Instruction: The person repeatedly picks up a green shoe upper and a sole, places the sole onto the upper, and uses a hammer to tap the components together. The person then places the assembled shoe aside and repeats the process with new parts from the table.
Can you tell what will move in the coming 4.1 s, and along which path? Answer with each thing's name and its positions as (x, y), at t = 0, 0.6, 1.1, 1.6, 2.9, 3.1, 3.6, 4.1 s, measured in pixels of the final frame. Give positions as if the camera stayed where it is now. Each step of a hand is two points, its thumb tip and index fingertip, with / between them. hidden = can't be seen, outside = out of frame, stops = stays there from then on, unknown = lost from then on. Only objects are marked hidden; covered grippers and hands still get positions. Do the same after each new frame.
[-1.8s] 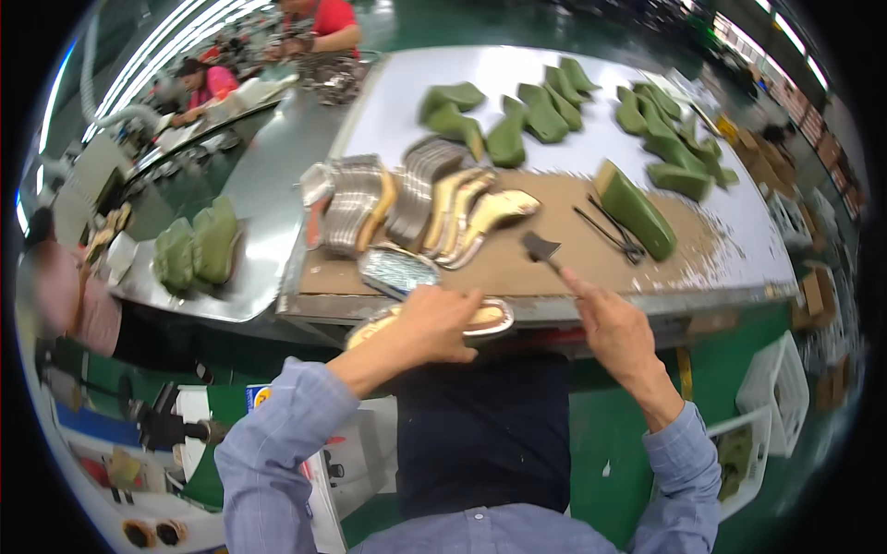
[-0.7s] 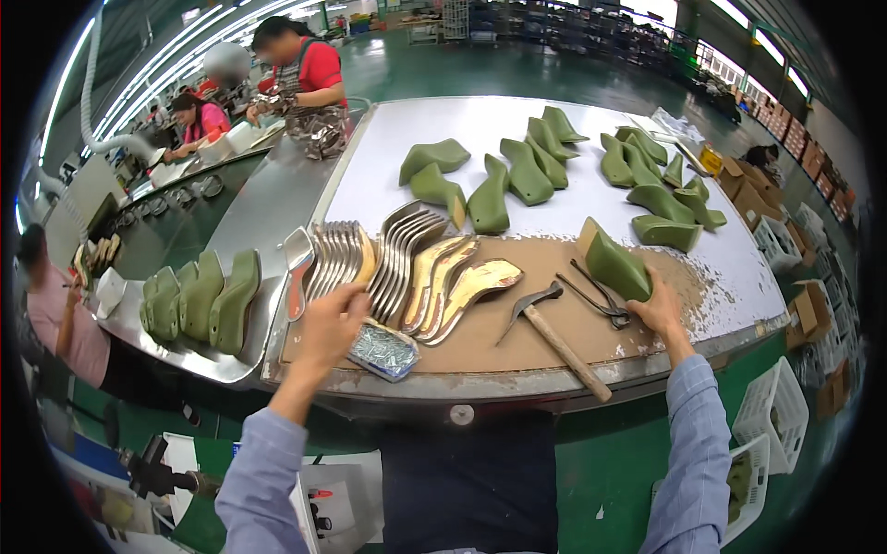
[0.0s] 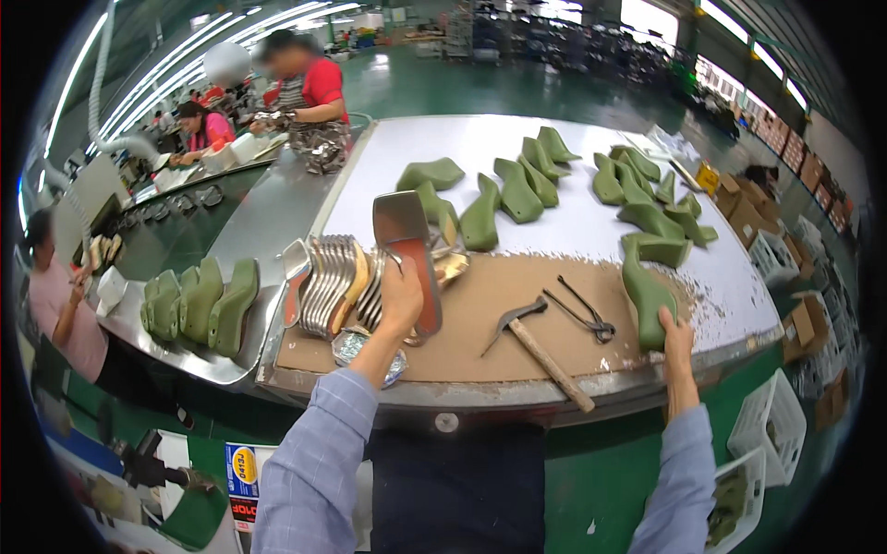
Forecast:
wooden-handled hammer: (535, 348) (535, 348) (535, 348) (535, 348) (529, 340) (536, 337) (535, 379) (509, 386)
green shoe last: (647, 295) (416, 358) (386, 428) (388, 432) (394, 425) stops
yellow and red insole: (410, 260) (400, 273) (382, 408) (384, 409) (394, 408) stops
left hand: (412, 257)/(419, 259) (364, 309)/(402, 292) (339, 361)/(346, 341) (384, 354)/(378, 345) (446, 395)/(437, 390) (448, 395)/(438, 391) (443, 400)/(438, 396) (451, 410)/(444, 400)
right hand: (660, 311)/(662, 311) (453, 413)/(465, 361) (450, 431)/(440, 404) (446, 432)/(438, 405) (539, 381)/(542, 349) (555, 374)/(549, 348) (553, 437)/(556, 404) (538, 446)/(539, 409)

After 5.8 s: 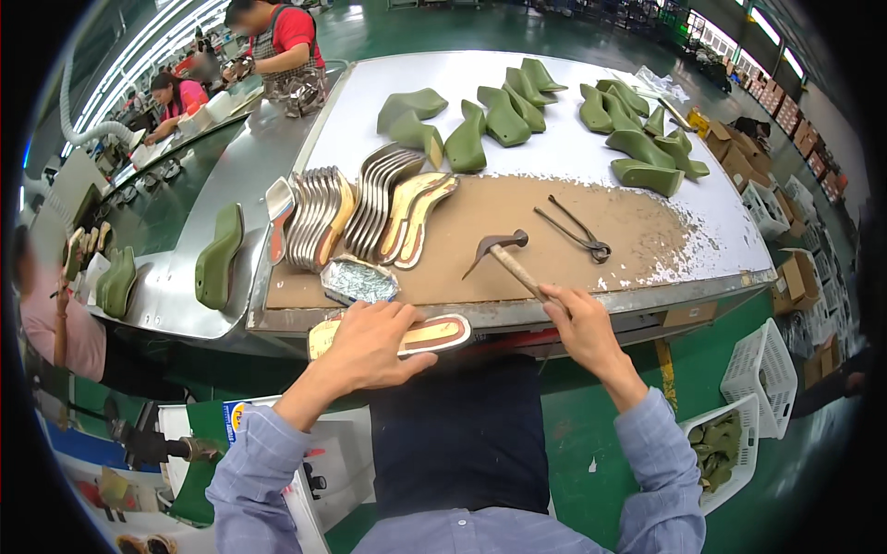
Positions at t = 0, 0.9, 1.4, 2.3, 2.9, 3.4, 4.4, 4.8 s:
wooden-handled hammer: (516, 267) (540, 292) (540, 292) (564, 285) (586, 297) (643, 236) (529, 247) (530, 249)
black metal pincers: (578, 231) (495, 261) (553, 231) (589, 221) stops
green shoe last: (391, 349) (402, 356) (390, 350) (390, 351) (389, 350) (390, 352) (387, 350) (241, 256)
yellow and red insole: (402, 335) (399, 336) (387, 335) (388, 336) (397, 335) (397, 337) (384, 336) (326, 313)
left hand: (423, 355)/(417, 321) (389, 267)/(399, 258) (434, 318)/(428, 309) (450, 335)/(441, 329) (426, 361)/(416, 318) (428, 361)/(416, 323) (425, 361)/(418, 321) (229, 267)/(210, 242)
right hand: (550, 307)/(550, 278) (482, 269)/(477, 228) (525, 221)/(529, 214) (583, 369)/(592, 324) (591, 371)/(601, 327) (648, 332)/(656, 279) (570, 296)/(562, 265) (566, 285)/(561, 264)

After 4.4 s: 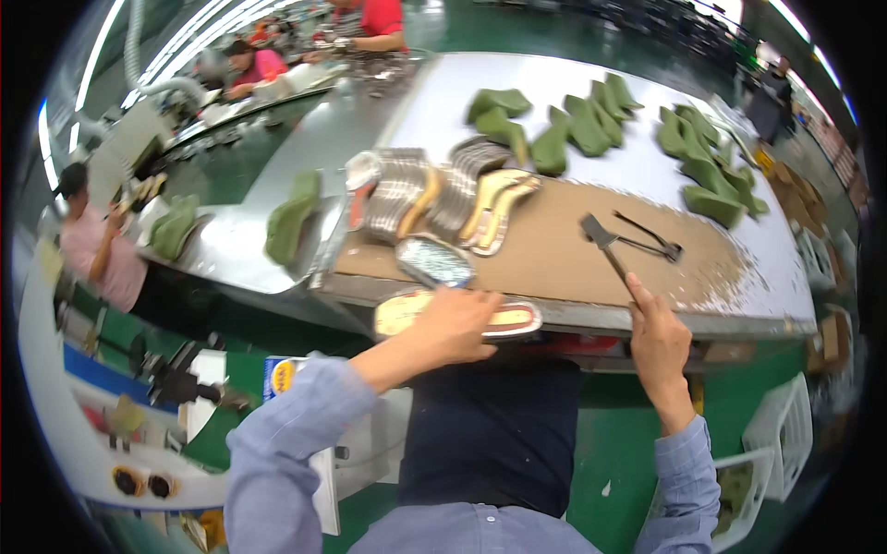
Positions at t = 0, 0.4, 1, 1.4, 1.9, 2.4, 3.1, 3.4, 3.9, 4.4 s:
green shoe last with insole: (291, 219) (291, 219) (291, 219) (276, 192) (230, 203) (220, 218) stops
green shoe last: (457, 330) (336, 211) (322, 231) (294, 207) (243, 213) (235, 220) stops
yellow and red insole: (457, 316) (401, 285) (343, 251) (310, 226) (254, 229) hidden hidden hidden hidden hidden
yellow and red insole: (360, 191) (360, 191) (360, 191) (360, 191) (360, 191) (368, 174) (346, 221) (323, 238) (326, 230) hidden
green shoe last: (606, 123) (606, 123) (606, 123) (606, 123) (606, 123) (606, 123) (606, 123) (606, 110) (603, 199) (603, 199)
green shoe last: (585, 127) (585, 127) (585, 127) (585, 127) (585, 127) (585, 127) (585, 127) (600, 144) (596, 235) (596, 235)
green shoe last: (607, 101) (607, 101) (607, 101) (607, 101) (607, 101) (607, 101) (607, 101) (607, 101) (612, 86) (595, 136)
left hand: (491, 347)/(493, 307) (323, 218)/(303, 193) (320, 256)/(288, 253) (283, 222)/(261, 224) (242, 215)/(218, 215) (362, 182)/(354, 188) (325, 243)/(330, 244) (316, 268)/(317, 268) (331, 258)/(326, 273) (349, 216)/(339, 229)
right hand: (636, 311)/(635, 279) (630, 302)/(630, 280) (634, 300)/(632, 280) (638, 304)/(635, 284) (648, 311)/(646, 293) (632, 304)/(630, 286) (602, 179)/(614, 163) (596, 121)/(616, 117) (609, 127)/(622, 124) (620, 100)/(633, 98)

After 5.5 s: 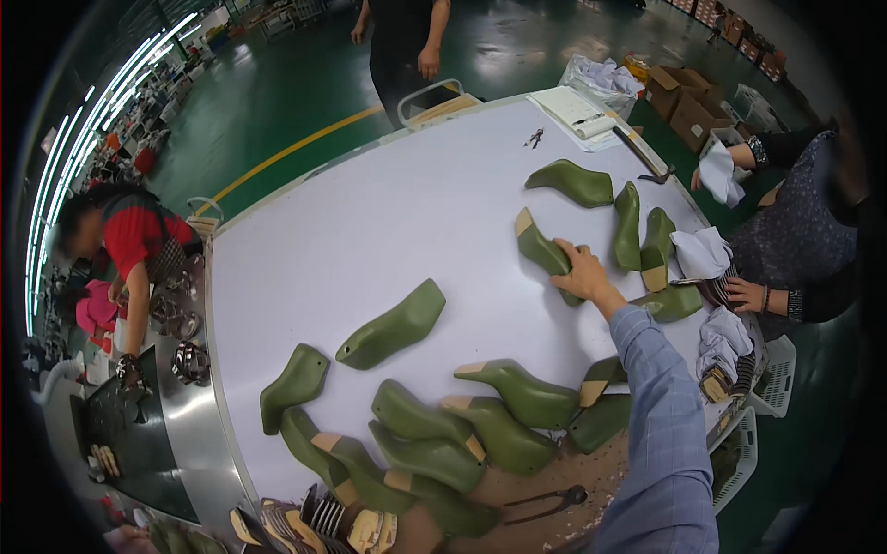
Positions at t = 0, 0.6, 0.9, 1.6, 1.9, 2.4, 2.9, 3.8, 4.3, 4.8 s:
wooden-handled hammer: (473, 552) (473, 552) (473, 552) (473, 552) (473, 552) (473, 552) (473, 552) outside outside outside
green shoe last: (549, 256) outside outside outside outside outside outside outside stops
right hand: (555, 283)/(556, 242) outside/(438, 545) outside outside outside outside outside outside outside outside

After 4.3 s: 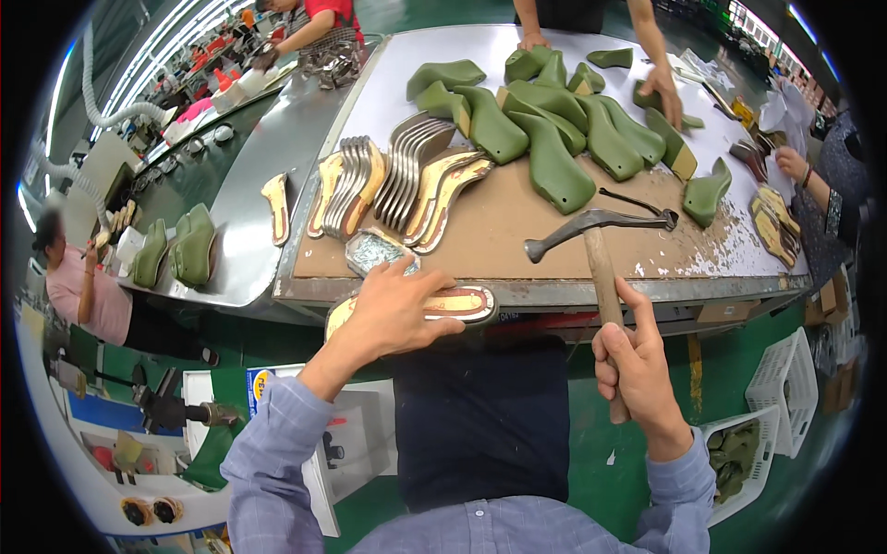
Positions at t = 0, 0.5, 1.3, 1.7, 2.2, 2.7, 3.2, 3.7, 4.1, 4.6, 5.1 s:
wooden-handled hammer: (601, 270) (644, 250) (525, 275) (547, 250) (558, 270) stops
small box of tacks: (378, 252) (378, 252) (378, 252) (378, 252) (378, 252) (378, 252) (378, 252) (378, 252) (378, 252) (378, 252) (423, 260)
yellow and red insole: (416, 307) (413, 311) (413, 310) (447, 282) (241, 268) (243, 258) stops
green shoe last: (416, 324) (413, 328) (414, 327) (456, 297) (220, 253) (228, 249) stops
green shoe last: (554, 166) (554, 166) (554, 166) (554, 166) (554, 166) (557, 146) (645, 286) (443, 291) (437, 299) (411, 357) (417, 349)
yellow and red insole: (449, 198) (449, 198) (449, 198) (449, 198) (449, 198) (449, 198) (437, 110) (417, 172) (393, 258) (400, 333) (408, 327)
left hand: (454, 326)/(443, 283) (460, 329)/(443, 287) (466, 326)/(440, 287) (442, 308)/(425, 250) (232, 278)/(213, 277) (423, 212)/(414, 194) (429, 125)/(425, 123) (422, 249)/(464, 239) (303, 255)/(329, 213) (360, 273)/(355, 254) (416, 260)/(405, 250)
right hand: (610, 323)/(614, 280) (645, 337)/(662, 281) (573, 328)/(568, 284) (596, 290)/(588, 262) (569, 220)/(589, 186) (590, 154)/(585, 161) (682, 332)/(628, 280) (492, 343)/(517, 262) (488, 321)/(492, 262) (472, 331)/(457, 300) (479, 331)/(467, 301)

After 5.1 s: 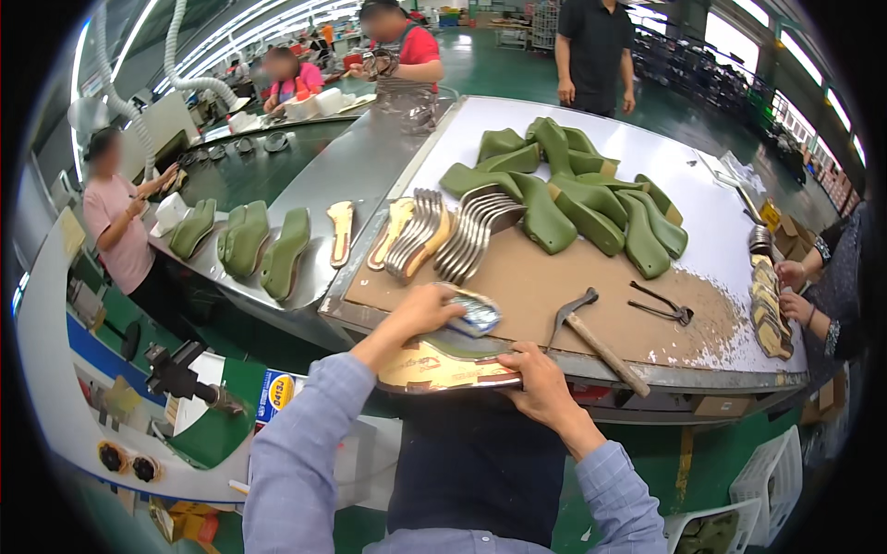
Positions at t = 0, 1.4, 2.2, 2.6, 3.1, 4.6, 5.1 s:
wooden-handled hammer: (595, 345) (586, 323) (573, 352) (619, 386) (665, 350) (593, 315) (597, 311)
green shoe last: (450, 389) (463, 373) (462, 373) (470, 372) (467, 370) (453, 371) (300, 277)
yellow and red insole: (446, 368) (454, 360) (455, 360) (472, 361) (467, 360) (452, 356) (318, 296)
left hand: (463, 313)/(452, 302) (509, 356)/(504, 353) (507, 365)/(501, 358) (480, 391)/(487, 348) (477, 391)/(489, 351) (471, 383)/(483, 344) (293, 294)/(277, 293)
right hand: (506, 386)/(505, 357) (603, 353)/(601, 326) (594, 399)/(595, 361) (614, 421)/(625, 393) (645, 418)/(674, 372) (614, 350)/(607, 322) (609, 348)/(608, 326)

